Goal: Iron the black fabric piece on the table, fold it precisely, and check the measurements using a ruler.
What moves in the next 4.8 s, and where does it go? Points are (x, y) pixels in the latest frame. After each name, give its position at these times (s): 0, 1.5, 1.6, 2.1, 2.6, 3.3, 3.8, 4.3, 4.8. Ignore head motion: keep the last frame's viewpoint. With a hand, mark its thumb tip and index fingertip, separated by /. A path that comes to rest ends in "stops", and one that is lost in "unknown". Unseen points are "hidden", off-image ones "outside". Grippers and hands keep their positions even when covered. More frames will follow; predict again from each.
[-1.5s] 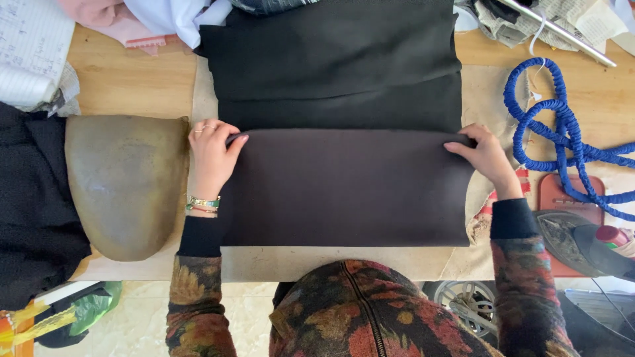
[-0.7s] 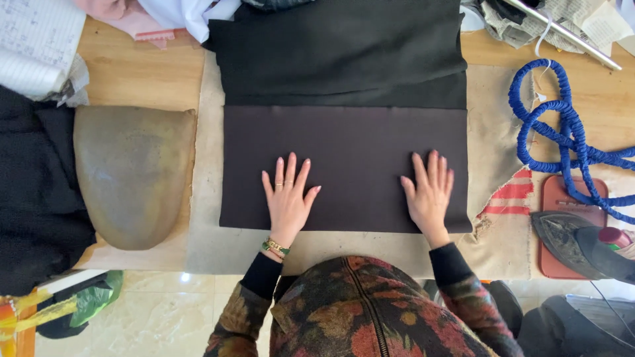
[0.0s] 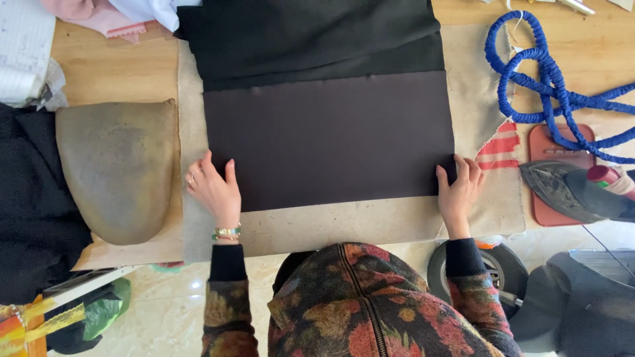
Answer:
left hand: (232, 162)/(209, 154) (220, 123)/(200, 114) (226, 153)/(204, 147) (218, 180)/(217, 187) (224, 204)/(214, 206) (246, 127)/(233, 101) (231, 191)/(208, 183) (225, 211)/(212, 210) (224, 215)/(217, 212)
right hand: (438, 168)/(457, 156) (435, 98)/(451, 83) (438, 122)/(455, 109) (451, 145)/(458, 152) (450, 168)/(461, 167) (397, 111)/(400, 85) (438, 168)/(455, 155) (446, 184)/(453, 178) (450, 184)/(455, 180)

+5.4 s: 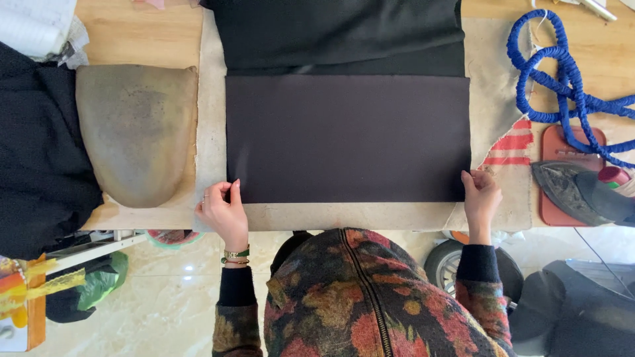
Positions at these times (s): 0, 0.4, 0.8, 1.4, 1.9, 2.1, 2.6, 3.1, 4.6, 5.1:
clear ruler with red markings: outside outside outside outside outside outside outside outside hidden (371, 119)
left hand: (238, 181)/(231, 186) (233, 180)/(224, 177) (225, 188)/(211, 185) (321, 151)/(310, 127) (255, 100)/(235, 86) (194, 44)/(192, 35) (182, 4)/outside (76, 25)/(72, 5) unknown
right hand: (464, 173)/(469, 173) (469, 174)/(479, 165) (475, 182)/(484, 175) (428, 141)/(442, 119) (451, 122)/(468, 103) (444, 146)/(463, 129) (412, 183)/(434, 168) (413, 165)/(433, 151) (440, 186)/(452, 163) (471, 214)/(500, 195)

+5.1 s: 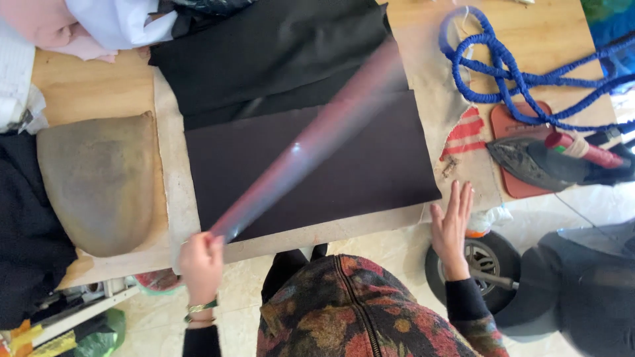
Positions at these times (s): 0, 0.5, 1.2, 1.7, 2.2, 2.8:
black fabric piece: (296, 115) (296, 115) (296, 115) (290, 120) (282, 123) (313, 192)
clear ruler with red markings: (322, 134) (486, 180) (446, 86) (456, 132) stops
left hand: (217, 239)/(211, 242) (330, 239)/(324, 209) (307, 219)/(299, 192) (325, 198)/(303, 159) (286, 219)/(291, 211) (197, 277)/(200, 262)
right hand: (434, 205)/(457, 182) (457, 174)/(441, 149) (425, 106)/(446, 91) (359, 125)/(368, 126) (328, 223)/(312, 193) outside

